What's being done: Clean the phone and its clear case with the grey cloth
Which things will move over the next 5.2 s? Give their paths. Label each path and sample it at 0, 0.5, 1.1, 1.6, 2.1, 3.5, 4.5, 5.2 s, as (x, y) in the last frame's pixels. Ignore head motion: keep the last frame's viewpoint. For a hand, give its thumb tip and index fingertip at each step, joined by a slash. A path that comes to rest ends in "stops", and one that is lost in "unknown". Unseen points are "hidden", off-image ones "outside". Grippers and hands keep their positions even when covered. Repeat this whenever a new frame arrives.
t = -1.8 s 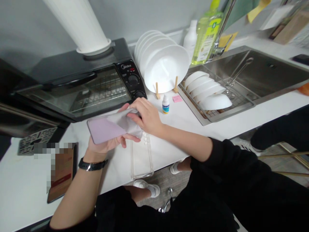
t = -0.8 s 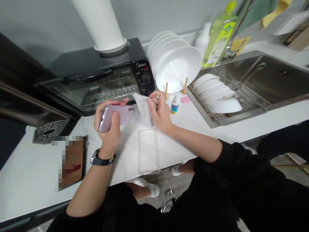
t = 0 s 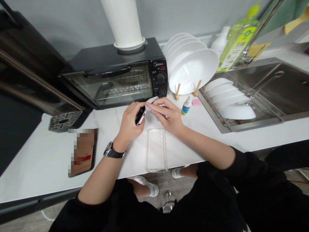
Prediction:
light grey cleaning cloth: (152, 103) (146, 117) (143, 112) (144, 109) (149, 105) (142, 111) (139, 115) (142, 111)
left hand: (143, 117)/(148, 109) (146, 120)/(150, 111) (145, 119)/(148, 113) (144, 119)/(148, 113) (145, 119)/(146, 116) (145, 120)/(148, 114) stops
right hand: (154, 111)/(145, 104) (148, 124)/(138, 125) (148, 121)/(138, 119) (150, 119)/(140, 116) (153, 115)/(142, 110) (149, 123)/(137, 122) (147, 126)/(135, 127) (149, 125)/(136, 123)

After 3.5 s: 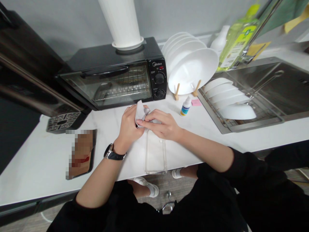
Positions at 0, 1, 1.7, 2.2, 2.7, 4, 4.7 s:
light grey cleaning cloth: (141, 112) (138, 116) (141, 112) (144, 106) (148, 107) (141, 112) (149, 105)
right hand: (148, 124)/(136, 124) (146, 127)/(133, 128) (148, 126)/(135, 124) (150, 119)/(138, 116) (152, 117)/(141, 111) (148, 125)/(136, 125) (153, 114)/(143, 107)

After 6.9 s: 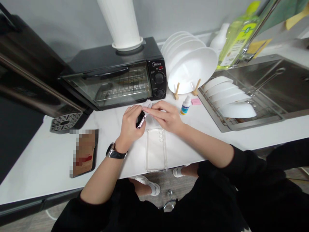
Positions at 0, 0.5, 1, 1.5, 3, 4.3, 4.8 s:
light grey cleaning cloth: (148, 105) (144, 118) (156, 111) (159, 107) (155, 104) (151, 109) (141, 123)
left hand: (145, 120)/(145, 119) (153, 124)/(148, 124) unknown
right hand: (152, 115)/(141, 111) (146, 125)/(142, 123) (151, 113)/(147, 107) (154, 103)/(150, 99) (155, 110)/(146, 106) (153, 113)/(142, 108) (144, 128)/(134, 128)

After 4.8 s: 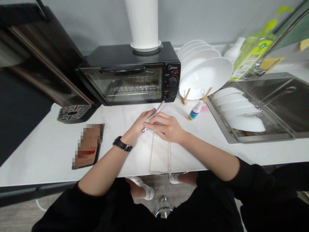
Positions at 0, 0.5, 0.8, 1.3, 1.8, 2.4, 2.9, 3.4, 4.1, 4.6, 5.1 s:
light grey cleaning cloth: (149, 122) (164, 106) (145, 131) (165, 105) (148, 125) (164, 105) (156, 117) (156, 117) (150, 124) (153, 120) (163, 108)
right hand: (152, 128)/(142, 126) (164, 112)/(154, 106) (149, 133)/(139, 132) (166, 110)/(156, 103) (150, 129)/(140, 127) (165, 111)/(156, 103) (158, 119)/(147, 114) (158, 120)/(147, 116) (152, 127)/(142, 125) (156, 122)/(145, 119) (164, 112)/(155, 104)

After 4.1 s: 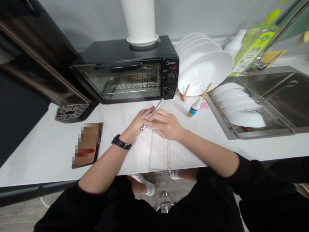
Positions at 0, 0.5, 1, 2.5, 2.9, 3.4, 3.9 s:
light grey cleaning cloth: (148, 122) (152, 118) (162, 105) (144, 127) (156, 112) (161, 106) (147, 125)
left hand: (157, 111)/(156, 114) (156, 109)/(154, 116) (157, 107)/(156, 116) (156, 121)/(156, 116) (155, 114)/(154, 118) (155, 113)/(155, 118) unknown
right hand: (150, 125)/(140, 123) (155, 120)/(143, 117) (163, 109)/(153, 101) (149, 129)/(137, 126) (159, 115)/(148, 108) (164, 110)/(154, 101) (149, 128)/(137, 126)

